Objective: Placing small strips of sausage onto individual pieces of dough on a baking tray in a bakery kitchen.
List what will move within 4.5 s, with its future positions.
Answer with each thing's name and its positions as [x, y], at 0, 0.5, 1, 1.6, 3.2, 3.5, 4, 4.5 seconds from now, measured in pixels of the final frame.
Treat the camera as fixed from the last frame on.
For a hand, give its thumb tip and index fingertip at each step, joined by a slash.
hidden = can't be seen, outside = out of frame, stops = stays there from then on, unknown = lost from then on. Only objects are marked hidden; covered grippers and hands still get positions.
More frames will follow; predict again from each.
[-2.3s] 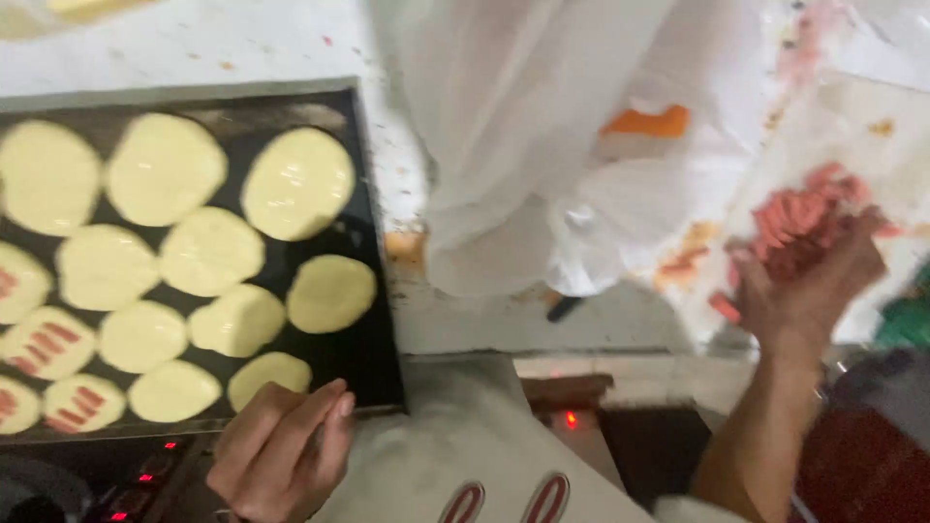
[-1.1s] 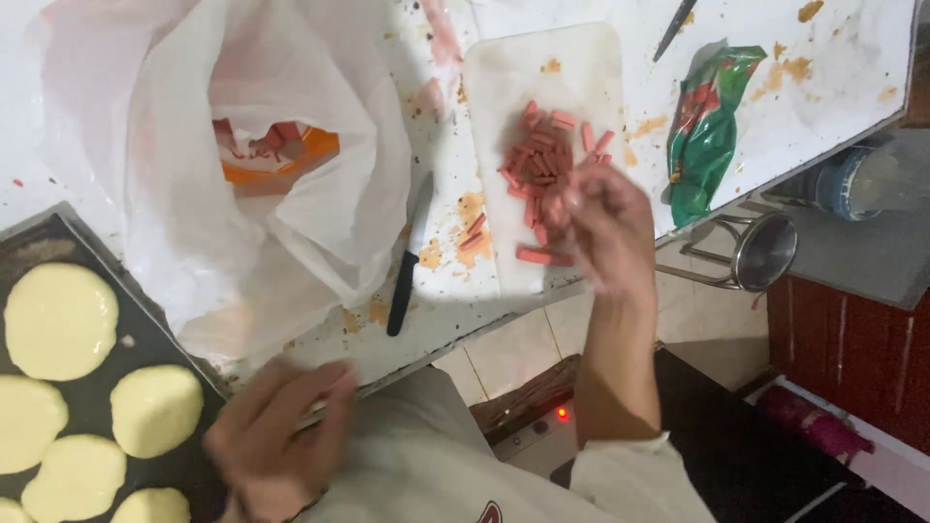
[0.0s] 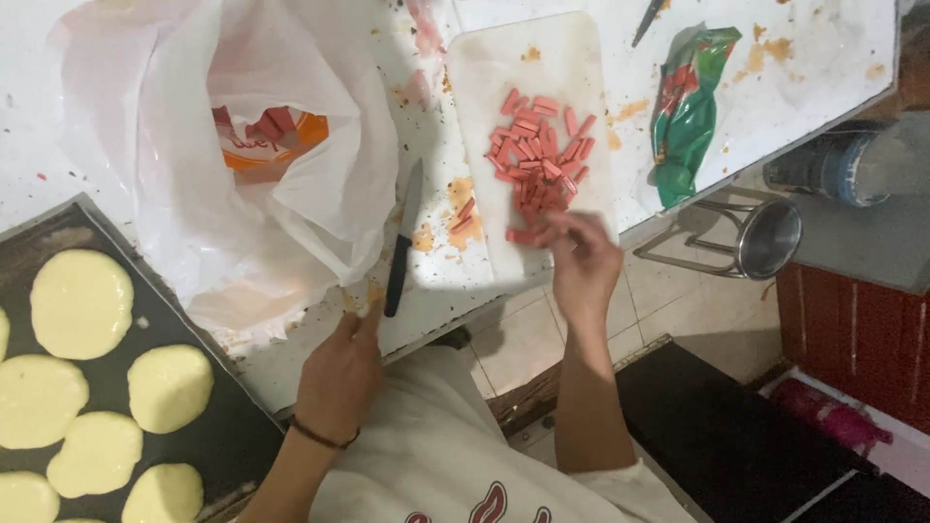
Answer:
handful of pink sausage strips: [559, 232] [514, 209] [532, 215] [577, 225] [18, 460] outside outside outside
left hand: [374, 345]/[378, 310] [332, 385]/[337, 355] [321, 425]/[316, 408] [330, 424]/[327, 428] outside outside outside outside
right hand: [552, 229]/[546, 219] [500, 166]/[489, 148] [496, 217]/[541, 188] [575, 212]/[569, 195] [5, 427]/[5, 436] outside outside outside

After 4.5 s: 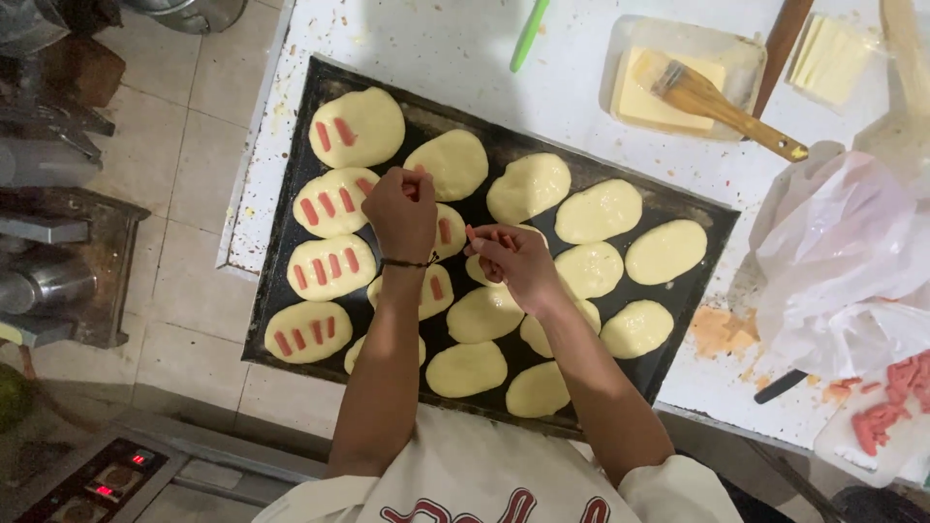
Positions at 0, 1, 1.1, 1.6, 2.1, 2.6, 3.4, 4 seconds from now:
handful of pink sausage strips: [491, 250] hidden hidden [395, 156] [491, 271] [492, 290] [500, 301] [511, 290]
pink sausage strip: [471, 232] [360, 121] [358, 120] [362, 128] stops
pink sausage strip: [418, 171] [318, 303] [316, 304] [302, 247] [365, 105] [371, 109] [380, 115] [380, 115]
left hand: [424, 176]/[422, 183] [309, 308]/[322, 296] [305, 308]/[320, 296] [324, 239]/[322, 245] [379, 120]/[374, 117] [368, 103]/[368, 115] [330, 173]/[329, 177] [437, 177]/[438, 198]
right hand: [476, 242]/[468, 236] [346, 124]/[356, 131] [346, 124]/[355, 131] [382, 141]/[371, 137] [473, 254]/[466, 260] [474, 275]/[468, 285] [488, 283]/[477, 286] [493, 292]/[487, 286]

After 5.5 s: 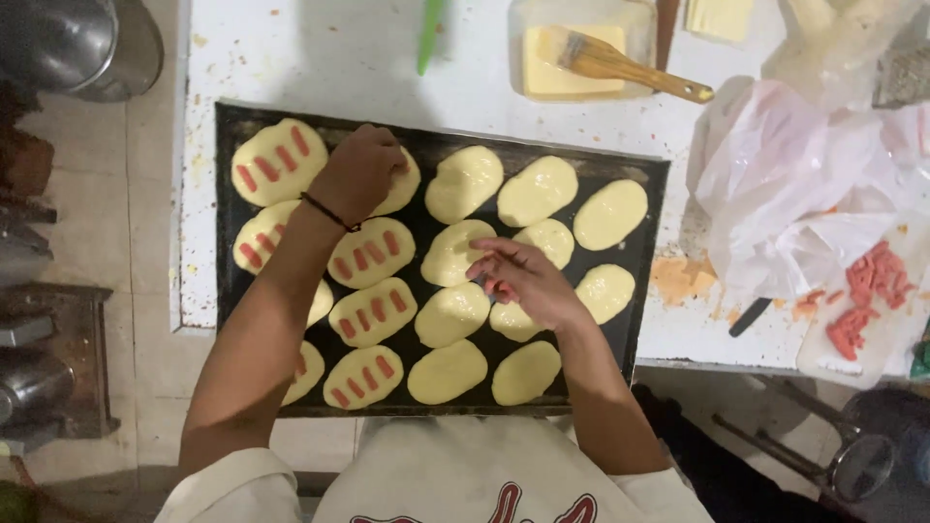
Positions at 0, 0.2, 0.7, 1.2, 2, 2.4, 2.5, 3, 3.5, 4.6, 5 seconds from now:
handful of pink sausage strips: [497, 276] [490, 277] [487, 284] [525, 296] [522, 300] [526, 316] [527, 316] [556, 320] [588, 325] [561, 308] [561, 308]
pink sausage strip: hidden hidden [468, 267] [448, 211] stops
pink sausage strip: hidden hidden hidden hidden hidden hidden hidden hidden [446, 182] [477, 185] [477, 185]
pink sausage strip: hidden hidden hidden hidden hidden hidden hidden hidden hidden [524, 299] [502, 178]
left hand: [403, 147]/[395, 164] [397, 156]/[394, 172] [476, 284]/[486, 259] [459, 215]/[464, 212] [495, 278]/[505, 275] [480, 197]/[475, 199] [482, 197]/[474, 197] [509, 304]/[523, 291] [451, 186]/[458, 180] [530, 281]/[544, 278] [514, 185]/[517, 186]
right hand: [492, 267]/[473, 248] [480, 275]/[475, 266] [480, 269]/[479, 274] [519, 280]/[515, 279] [507, 294]/[504, 285] [516, 309]/[510, 299] [515, 311]/[510, 301] [528, 307]/[527, 307] [594, 314]/[569, 308] [548, 311]/[542, 302] [565, 287]/[551, 265]

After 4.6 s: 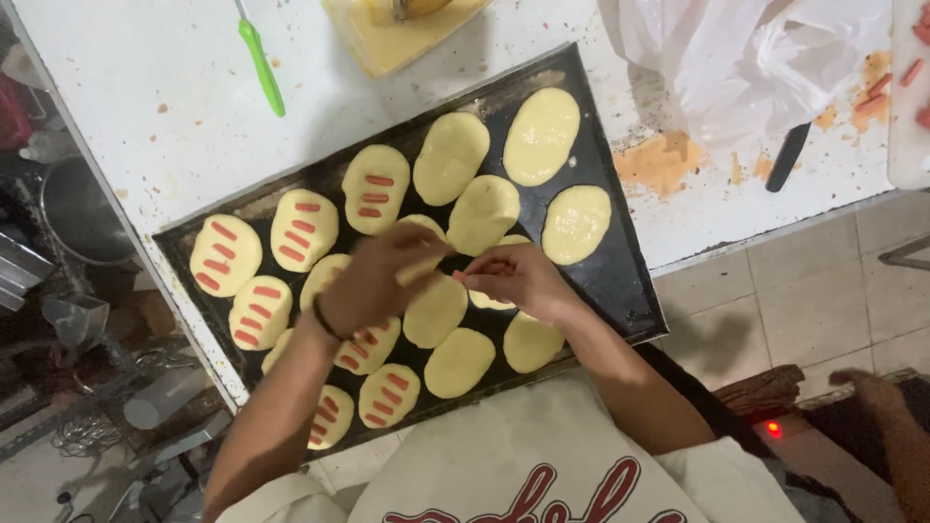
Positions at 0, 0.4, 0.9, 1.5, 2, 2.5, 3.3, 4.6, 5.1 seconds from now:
handful of pink sausage strips: [487, 272] [488, 272] [481, 301] [460, 303] [454, 305] [467, 327] [474, 326] hidden hidden
pink sausage strip: [459, 275] [381, 170] [381, 162] stops
left hand: [434, 263]/[445, 254] [382, 174]/[383, 174] [414, 257]/[420, 247] [390, 273]/[397, 276] [428, 328]/[437, 318] [409, 259]/[403, 262] [409, 255]/[413, 251] [420, 233]/[419, 229] unknown
right hand: [472, 282]/[466, 275] [479, 249]/[461, 233] [465, 275]/[458, 256] [459, 312]/[438, 296] [433, 324]/[439, 301] [463, 314]/[444, 295] [468, 315]/[452, 275] [545, 296]/[534, 251] outside

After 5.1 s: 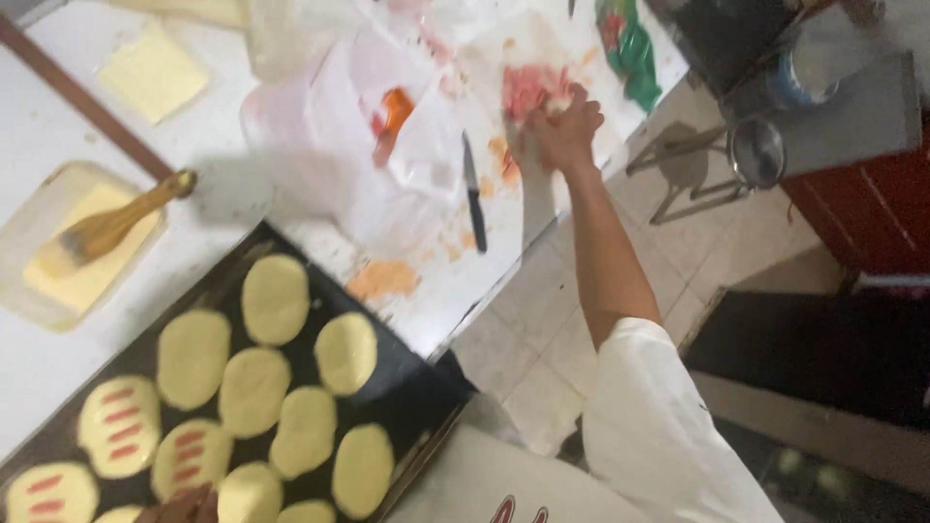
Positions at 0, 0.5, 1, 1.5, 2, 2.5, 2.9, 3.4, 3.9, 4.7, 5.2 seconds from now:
handful of pink sausage strips: [535, 90] [555, 80] [576, 73] [479, 240] [370, 388] [360, 439] [352, 475] [344, 513] outside outside outside
right hand: [538, 113]/[572, 88] [552, 90]/[539, 76] [580, 53]/[571, 50] [503, 205]/[489, 243] [376, 347]/[383, 372] [277, 454]/[288, 476] [264, 508]/outside [321, 506]/[307, 502] outside outside outside

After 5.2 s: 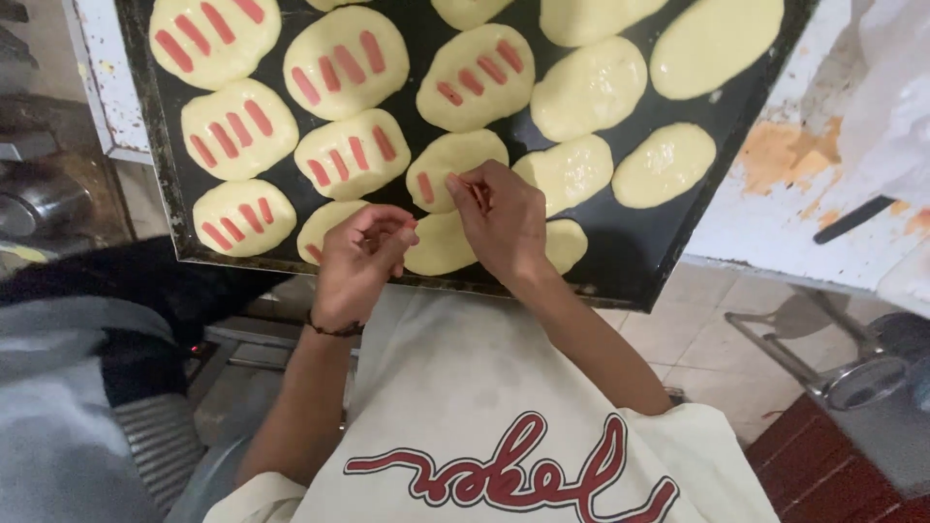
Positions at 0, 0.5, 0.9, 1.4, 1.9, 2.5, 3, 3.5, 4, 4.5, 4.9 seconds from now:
handful of pink sausage strips: [480, 193] [537, 211] [557, 203] [539, 191] [552, 193] [570, 184] [508, 174] [543, 166] [579, 158] [605, 173] [600, 183]
pink sausage strip: [407, 224] [453, 188] [458, 180] hidden hidden hidden [449, 175] [449, 175] hidden hidden hidden
pink sausage strip: hidden [492, 201] [515, 188] [497, 171] [509, 173] [527, 172] [476, 148] [456, 142] [462, 135] hidden hidden
left hand: [412, 231]/[412, 216] [453, 181]/[454, 182] [457, 176]/[453, 185] [452, 190]/[445, 189] [448, 181]/[436, 196] [455, 172]/[456, 175] [394, 147]/[390, 163] [379, 143]/[380, 142] [433, 156]/[447, 150] [492, 147]/[498, 162] [489, 137]/[479, 165]
right hand: [452, 179]/[463, 184] [503, 209]/[505, 212] [519, 202]/[522, 197] [495, 187]/[497, 182] [512, 187]/[514, 187] [531, 188]/[531, 186] [484, 165]/[489, 169] [464, 158]/[477, 168] [559, 180]/[556, 170] [565, 194]/[570, 184] [558, 204]/[570, 196]

